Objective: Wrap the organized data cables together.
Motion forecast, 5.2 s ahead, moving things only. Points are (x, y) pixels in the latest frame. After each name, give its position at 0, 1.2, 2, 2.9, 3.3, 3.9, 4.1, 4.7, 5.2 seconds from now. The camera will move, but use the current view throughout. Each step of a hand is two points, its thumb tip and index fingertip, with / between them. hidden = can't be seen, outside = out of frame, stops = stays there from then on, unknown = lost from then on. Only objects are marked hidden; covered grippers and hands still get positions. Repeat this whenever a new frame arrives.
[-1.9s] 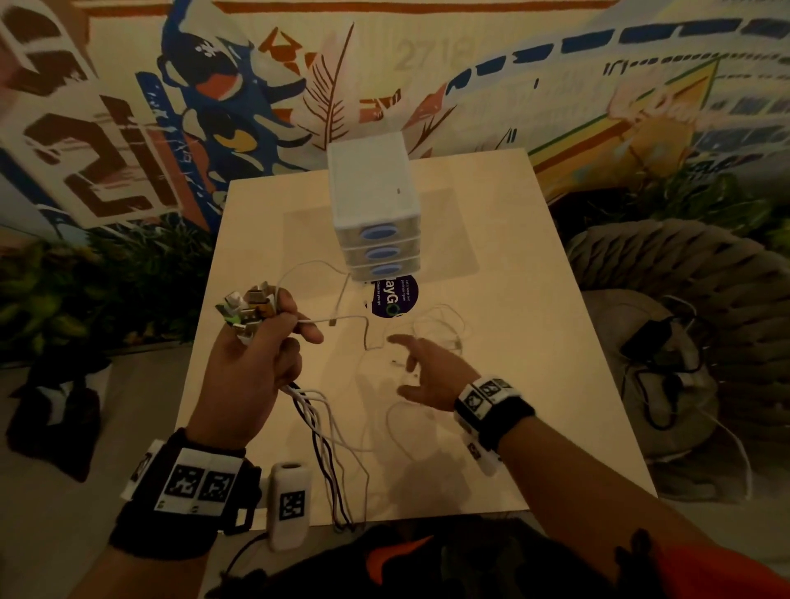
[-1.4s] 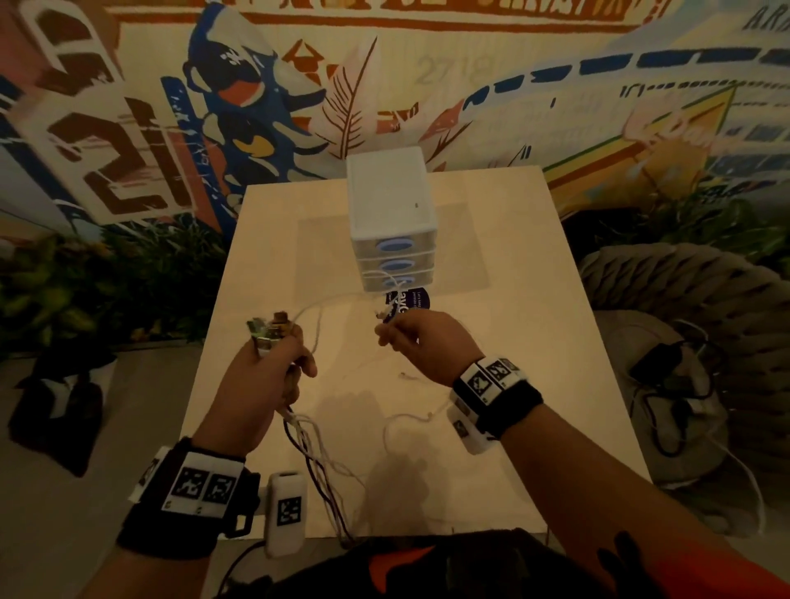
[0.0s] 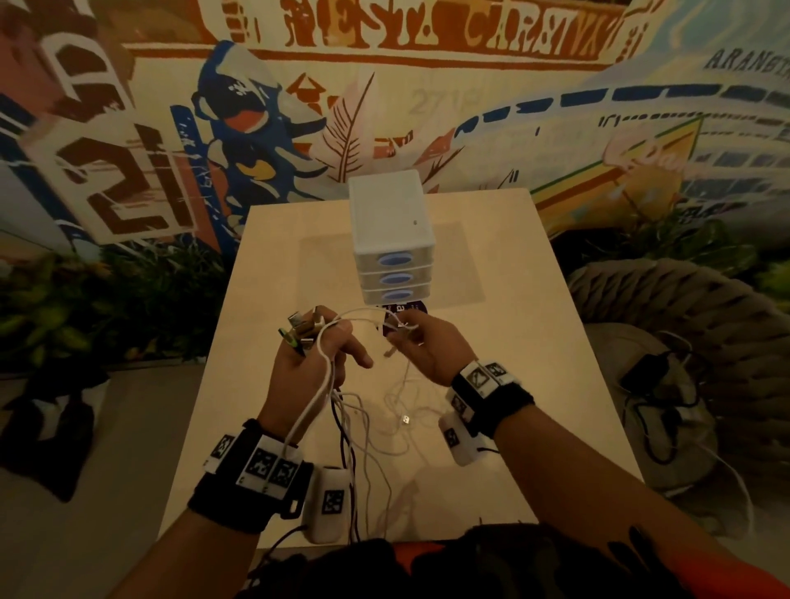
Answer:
bundle of data cables: (331, 389) (309, 416) (358, 459) (376, 401) (383, 400) (372, 402) (387, 410) (374, 398) (301, 344)
white data cable: (346, 316) (369, 343) (474, 365) (395, 344) hidden hidden hidden hidden hidden
left hand: (341, 318)/(342, 347) (338, 338)/(350, 360) (407, 419)/(404, 449) (389, 319)/(405, 352) (400, 311)/(410, 353) (407, 329)/(369, 352) (430, 346)/(404, 369) (399, 297)/(411, 331) (249, 218)/(277, 244)
right hand: (392, 332)/(391, 321) (507, 535)/(509, 504) (524, 289)/(485, 303) (403, 354)/(396, 376) (408, 357)/(404, 393) (490, 460)/(468, 431) (439, 350)/(443, 259) (346, 353)/(356, 275) (422, 458)/(459, 487)

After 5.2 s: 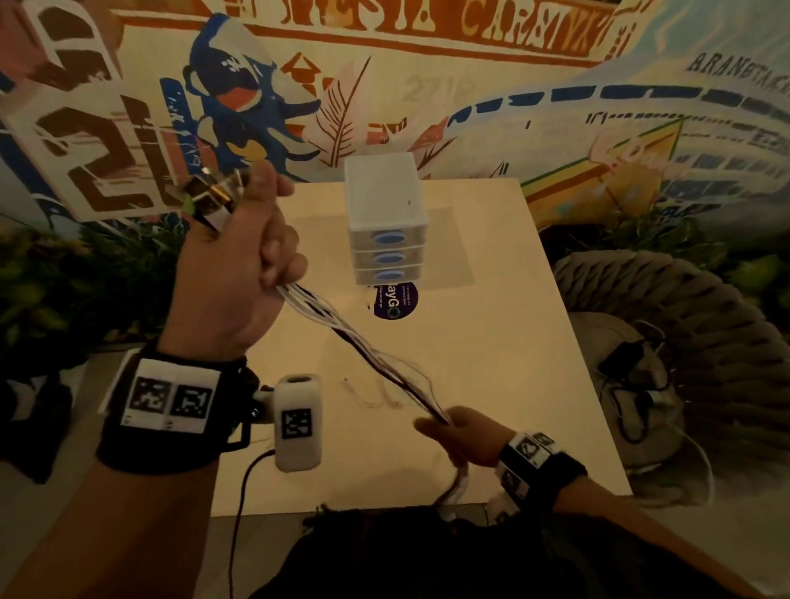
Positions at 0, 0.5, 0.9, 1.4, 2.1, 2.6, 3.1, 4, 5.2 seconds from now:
bundle of data cables: (302, 303) (361, 337) (375, 326) (365, 328) (299, 361) (284, 393) (288, 401) (368, 382) (378, 374)
thin white data cable: (393, 388) (393, 388) (393, 388) (393, 388) (393, 388) (386, 371) (380, 361) (427, 321) (483, 327)
left hand: (260, 170)/(287, 196) (365, 223)/(386, 253) (394, 221)/(406, 251) (369, 244)/(403, 243) (268, 231)/(284, 262) (286, 299)/(297, 325) (297, 320)/(309, 341) (396, 324)/(406, 349) (427, 338)/(415, 317)
right hand: (413, 421)/(447, 451) (465, 455)/(447, 384) (381, 323)/(374, 371) (385, 338)/(378, 367) (414, 499)/(411, 478) (387, 398)/(398, 390) (394, 376)/(402, 378) (437, 367)/(451, 326) (468, 301)/(493, 323)

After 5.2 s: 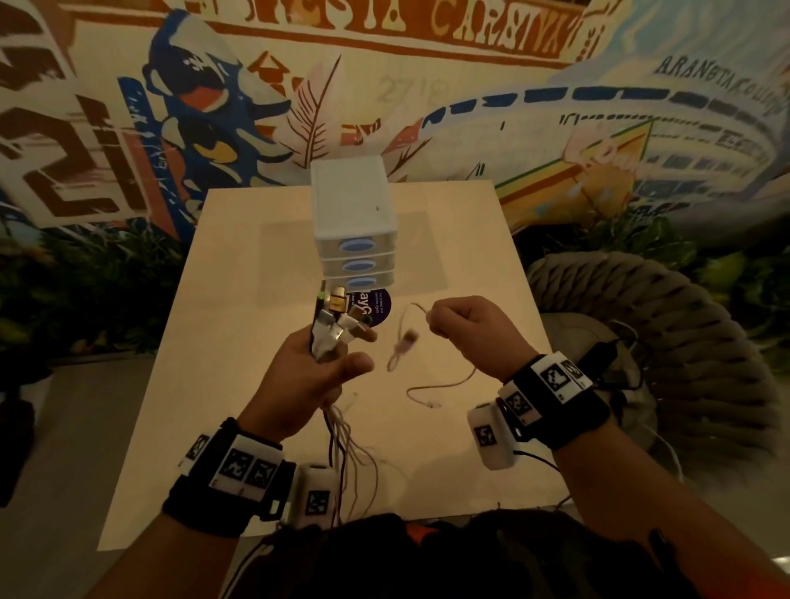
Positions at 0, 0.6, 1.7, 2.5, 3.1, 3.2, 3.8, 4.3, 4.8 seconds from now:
bundle of data cables: (331, 398) (331, 382) (351, 376) (300, 310) (274, 311) (281, 327) (338, 322) (278, 286) (287, 338)
thin white data cable: (438, 346) (431, 354) (382, 421) (362, 318) (380, 368) (352, 440) hidden hidden hidden
left hand: (380, 359)/(373, 334) (346, 305)/(349, 316) (373, 293)/(372, 327) (270, 166)/(253, 228) (256, 139)/(230, 210) (281, 157)/(243, 221) (350, 164)/(334, 242) (159, 49)/(177, 156) (316, 189)/(261, 233)
right hand: (431, 314)/(455, 337) (436, 358)/(465, 373) (433, 393)/(420, 328) (389, 318)/(360, 326) (408, 454)/(419, 459) (430, 494)/(422, 443) (304, 348)/(341, 373) (364, 427)/(403, 447) (426, 444)/(414, 357)

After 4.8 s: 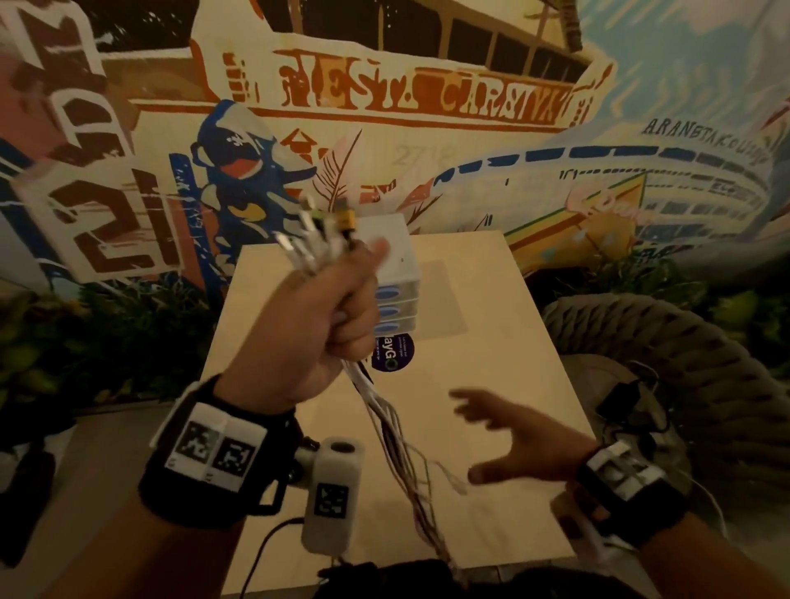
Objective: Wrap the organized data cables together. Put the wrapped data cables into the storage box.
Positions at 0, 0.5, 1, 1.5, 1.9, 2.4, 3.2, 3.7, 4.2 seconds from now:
bundle of data cables: (358, 373) (415, 407) (391, 413) (391, 352) (390, 355) (332, 341) (402, 391) (373, 356) (369, 383)
left hand: (382, 251)/(338, 286) (429, 324)/(476, 310) (415, 350)/(414, 323) (412, 258)/(432, 266) (396, 286)/(421, 278) (287, 235)/(272, 218) (432, 324)/(419, 326) (387, 258)/(400, 249) (347, 308)/(362, 313)
right hand: (467, 479)/(448, 395) (338, 281)/(316, 273) (355, 292)/(340, 292) (353, 364)/(350, 362) (362, 356)/(372, 385) (429, 460)/(471, 486) (343, 251)/(323, 158) (338, 378)/(322, 359) (409, 383)/(444, 413)

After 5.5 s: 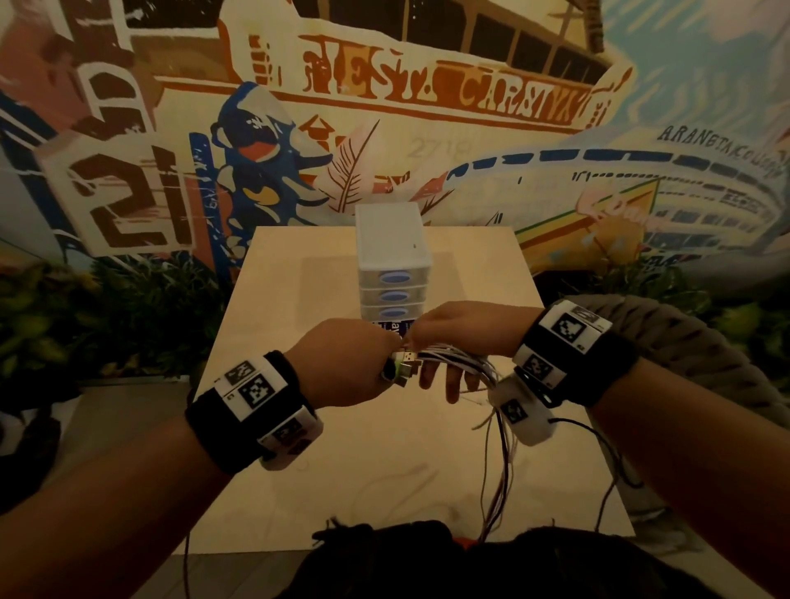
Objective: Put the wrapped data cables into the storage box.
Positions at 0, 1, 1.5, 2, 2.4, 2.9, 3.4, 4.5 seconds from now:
bundle of data cables: (438, 359) (406, 361) (396, 353) (385, 345) (378, 338) (378, 329) (353, 322) (401, 363)
left hand: (400, 363)/(395, 362) (411, 369)/(386, 369) (408, 375)/(417, 314) (383, 359)/(404, 308) (375, 362)/(406, 283) (415, 301)/(428, 324) (384, 264)/(354, 287) (380, 361)/(374, 364)
right hand: (401, 341)/(408, 365) (398, 383)/(414, 392) (383, 385)/(405, 389) (391, 375)/(401, 382) (377, 358)/(390, 367) (387, 366)/(381, 341) (401, 351)/(425, 374) (383, 336)/(404, 380)

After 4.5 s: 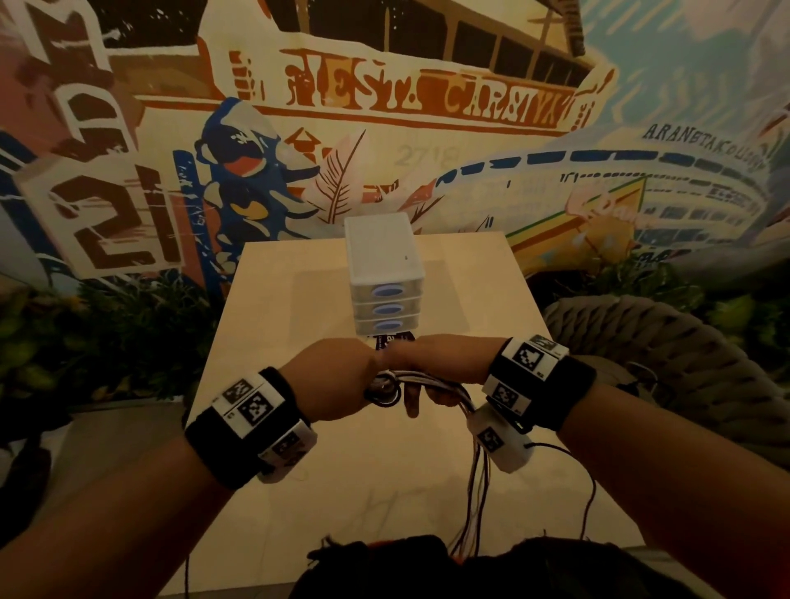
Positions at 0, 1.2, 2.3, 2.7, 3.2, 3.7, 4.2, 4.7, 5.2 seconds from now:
bundle of data cables: (397, 384) (391, 378) (364, 330) (336, 328) (368, 352) (377, 379) (387, 393) (386, 396) (400, 389)
left hand: (376, 383)/(370, 386) (403, 383)/(395, 382) (412, 336)/(407, 337) (360, 271)/(350, 284) (384, 342)/(386, 335) (382, 398)/(380, 391) (373, 410)/(380, 398) (372, 418)/(365, 408) (380, 408)/(374, 393)
right hand: (377, 358)/(401, 403) (382, 394)/(399, 405) (358, 380)/(360, 371) (383, 373)/(415, 396) (406, 363)/(431, 395) (400, 358)/(429, 386) (381, 363)/(413, 403) (377, 417)/(393, 413) (395, 426)/(398, 411)

